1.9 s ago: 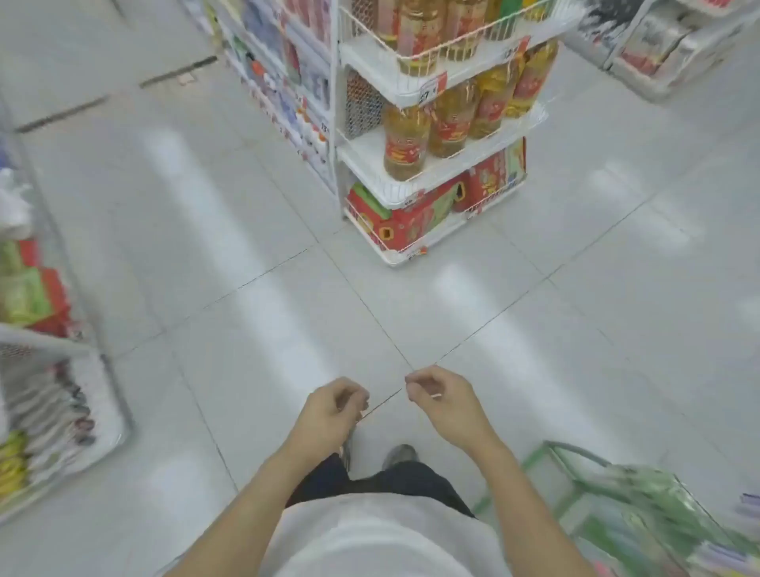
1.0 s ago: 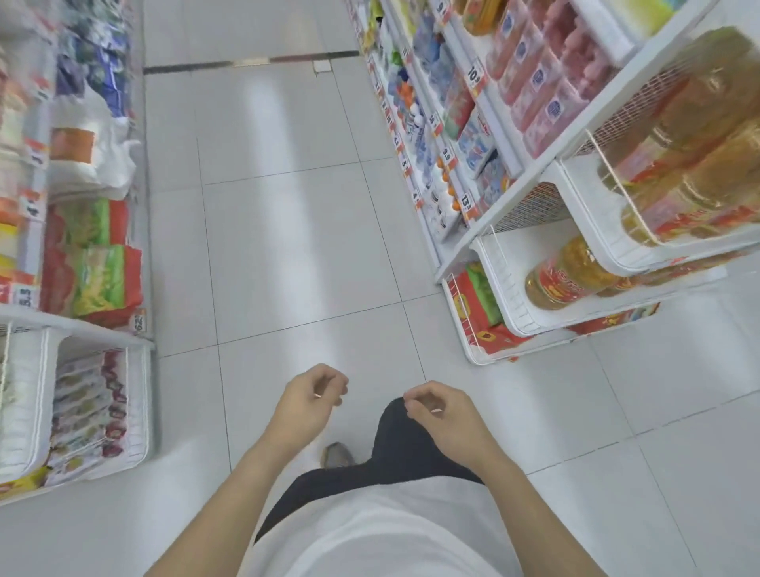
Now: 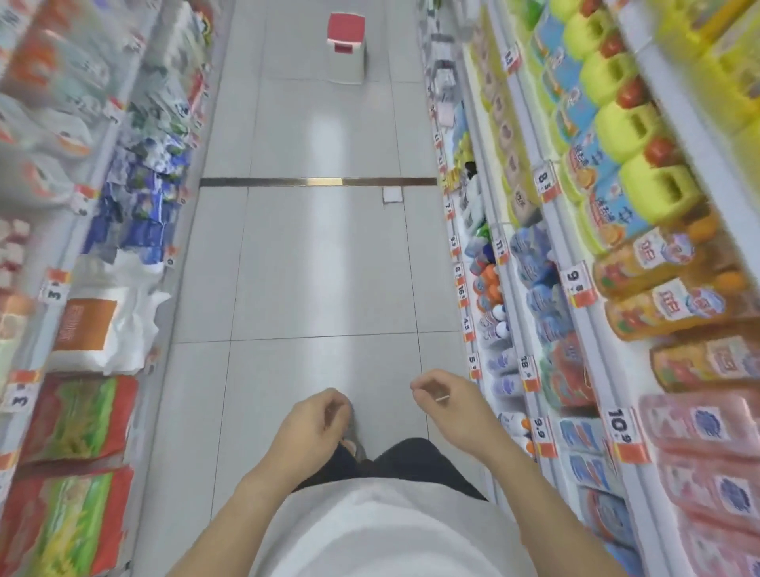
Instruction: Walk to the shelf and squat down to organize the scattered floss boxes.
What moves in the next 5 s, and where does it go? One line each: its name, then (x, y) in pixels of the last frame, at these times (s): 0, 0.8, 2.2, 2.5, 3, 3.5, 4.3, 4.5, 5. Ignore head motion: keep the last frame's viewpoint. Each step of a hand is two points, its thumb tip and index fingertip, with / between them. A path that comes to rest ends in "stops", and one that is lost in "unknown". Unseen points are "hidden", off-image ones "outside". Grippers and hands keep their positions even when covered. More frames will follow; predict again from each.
left hand: (345, 409)/(350, 419) (374, 70)/(377, 75) outside outside outside outside outside outside outside
right hand: (418, 393)/(410, 391) (416, 50)/(411, 53) outside outside outside outside outside outside outside

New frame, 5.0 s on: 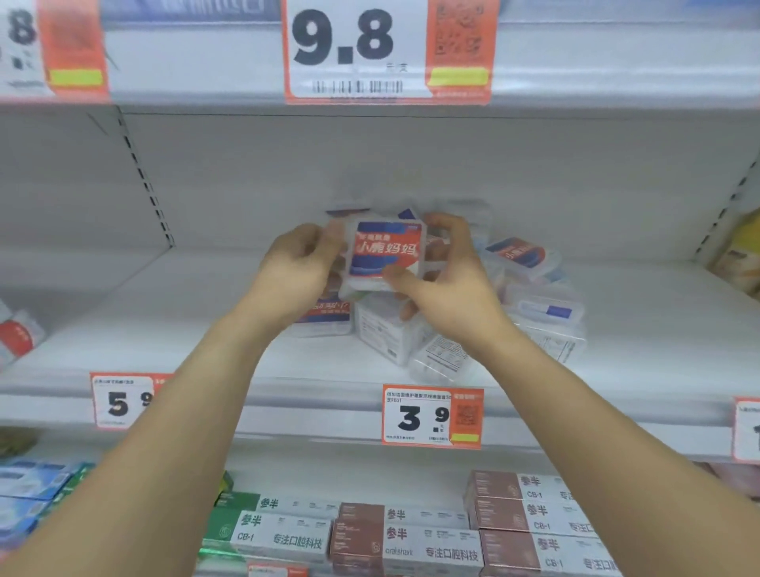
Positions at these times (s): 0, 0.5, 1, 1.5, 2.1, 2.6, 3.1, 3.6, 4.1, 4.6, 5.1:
red and blue floss box: (384, 252) (424, 260) outside outside stops
red and blue floss box: (323, 314) (316, 299) (679, 309) (707, 365) stops
purple floss box pack: (389, 327) (389, 327) (389, 327) (389, 327) (400, 347) (385, 337) (362, 290) (168, 310) (109, 328) (109, 328) (99, 338)
purple floss box pack: (296, 274) (296, 274) (296, 274) (296, 274) (296, 274) (296, 274) (296, 274) (296, 274) (295, 268) (288, 269) (182, 326)
blue-green floss box: (371, 280) (371, 280) (371, 280) (371, 280) (371, 280) (350, 291) (331, 300) (312, 309) (345, 316) (362, 324) (379, 331)
left hand: (337, 224)/(337, 250) (325, 281)/(304, 263) (670, 275)/(645, 255) (691, 312)/(663, 301) (478, 329)/(465, 268) (413, 337)/(401, 302) (379, 276)/(343, 252) (187, 308)/(137, 285) (274, 259)/(266, 233) (295, 272)/(280, 256) (126, 302)/(130, 289)
right hand: (391, 266)/(422, 221) (424, 267)/(443, 234) outside outside (506, 357)/(504, 282) (495, 291)/(507, 253) (354, 297)/(370, 256) (300, 294)/(310, 259) (351, 336)/(351, 303) (332, 300)/(337, 267) (173, 347)/(205, 289)

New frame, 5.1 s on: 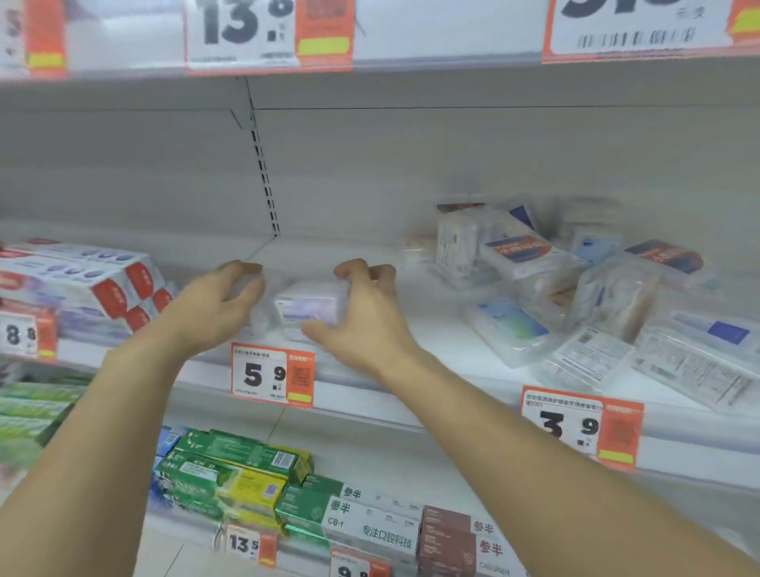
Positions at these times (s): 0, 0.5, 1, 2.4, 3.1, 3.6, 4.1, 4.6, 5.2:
purple floss box pack: (243, 312) (189, 308) hidden hidden hidden hidden hidden hidden hidden
purple floss box pack: (311, 307) (298, 316) stops
red and blue floss box: (520, 252) (532, 252) (544, 253) (665, 227) hidden hidden hidden hidden hidden
red and blue floss box: (667, 258) (667, 258) (667, 258) (667, 258) (667, 258) (667, 258) (649, 284) (636, 279) (497, 281)
red and blue floss box: (615, 297) (615, 297) (652, 301) outside outside hidden hidden hidden hidden
blue-green floss box: (511, 327) (511, 327) hidden hidden hidden hidden hidden (518, 343) (523, 326)
left hand: (263, 280)/(261, 269) (321, 241)/(305, 220) (595, 323)/(583, 257) (744, 210)/(707, 206) (719, 294)/(693, 269) (633, 350)/(612, 304) (545, 323)/(517, 275) (505, 325)/(461, 299) (531, 264)/(503, 266)
right hand: (305, 327)/(333, 273) (440, 258)/(446, 239) (621, 319)/(626, 283) outside outside outside (730, 265)/(746, 275) (688, 239)/(708, 242) (592, 233)/(596, 203)

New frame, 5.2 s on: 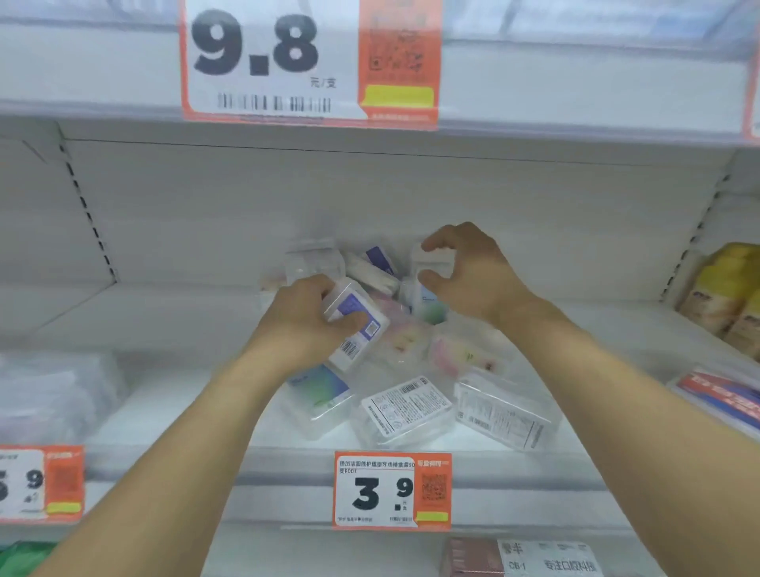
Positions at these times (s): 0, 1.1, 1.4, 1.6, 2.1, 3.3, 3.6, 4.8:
red and blue floss box: (354, 324) (431, 327) (424, 331) (411, 278) (631, 316) hidden hidden hidden
red and blue floss box: hidden (508, 303) (527, 318) (555, 263) (759, 331) hidden hidden hidden
red and blue floss box: hidden hidden (484, 297) (484, 297) (484, 297) (484, 297) (475, 292) (337, 310)
left hand: (361, 311)/(334, 314) (453, 299)/(439, 298) (450, 301)/(447, 299) (433, 244)/(405, 265) (698, 325)/(673, 299) (513, 357)/(506, 318) (496, 360)/(480, 318) (326, 297)/(312, 286)
right hand: (422, 276)/(426, 246) (485, 317)/(487, 293) (515, 338)/(518, 289) (547, 266)/(565, 232) (759, 313)/outside (508, 278)/(507, 279) (475, 303)/(495, 304) (383, 259)/(381, 232)

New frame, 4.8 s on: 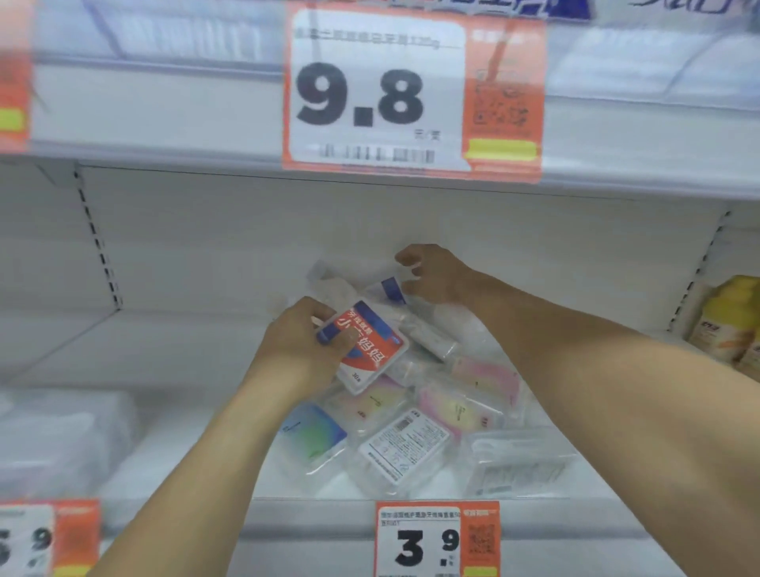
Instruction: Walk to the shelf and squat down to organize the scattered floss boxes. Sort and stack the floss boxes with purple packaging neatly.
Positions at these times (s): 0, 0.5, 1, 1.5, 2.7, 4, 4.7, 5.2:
purple floss box pack: (71, 434) (71, 434) (71, 434) (71, 434) (71, 434) (71, 434) (89, 434) (107, 409)
red and blue floss box: (362, 343) (363, 330) (516, 336) (735, 394) hidden hidden hidden hidden
red and blue floss box: (389, 289) (388, 279) (589, 312) outside hidden hidden hidden hidden
purple floss box pack: (479, 317) (479, 317) (479, 317) (479, 317) (479, 320) (481, 318) (145, 364) (186, 379)
left hand: (355, 330)/(340, 319) (355, 310)/(336, 306) (519, 326)/(526, 321) outside/(705, 352) (554, 476)/(520, 403) (496, 335)/(469, 270) (98, 472)/(61, 391) (125, 413)/(61, 360)
right hand: (402, 289)/(399, 261) (401, 277)/(410, 263) (623, 315)/(635, 320) outside (502, 328)/(504, 300) (492, 347)/(500, 261) (104, 362)/(161, 348) (203, 372)/(208, 376)

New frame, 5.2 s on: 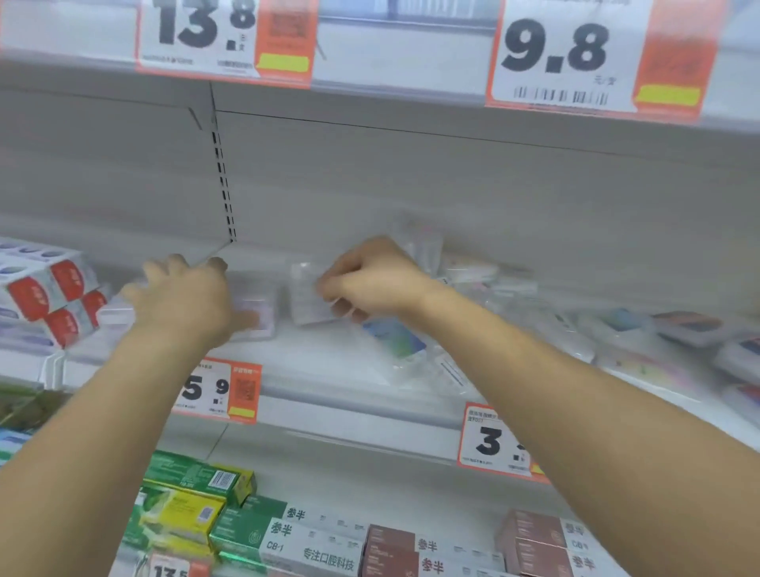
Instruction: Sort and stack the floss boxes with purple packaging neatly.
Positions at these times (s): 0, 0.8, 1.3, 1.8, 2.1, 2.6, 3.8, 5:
purple floss box pack: (243, 312) (212, 311) (194, 311) stops
purple floss box pack: (311, 293) (291, 289) stops
purple floss box pack: (418, 242) (294, 212) (283, 229) (273, 247) stops
red and blue floss box: hidden (371, 229) (371, 229) (383, 224) (376, 223) (441, 246) (532, 298) (575, 270)
clear floss box with blue label: hidden hidden (401, 279) (401, 279) (401, 279) hidden hidden (402, 240)
left hand: (264, 314)/(218, 268) (298, 276)/(236, 212) (302, 250)/(291, 241) (399, 240)/(379, 202) (366, 223)/(360, 216) (428, 216)/(424, 222) (422, 285)/(408, 301) (428, 239)/(395, 226)
right hand: (331, 286)/(331, 291) (254, 200)/(315, 179) (425, 217)/(426, 224) (468, 269)/(474, 259) (495, 275)/(491, 258) (533, 274)/(548, 256) (539, 281)/(544, 263) (586, 262)/(592, 262)

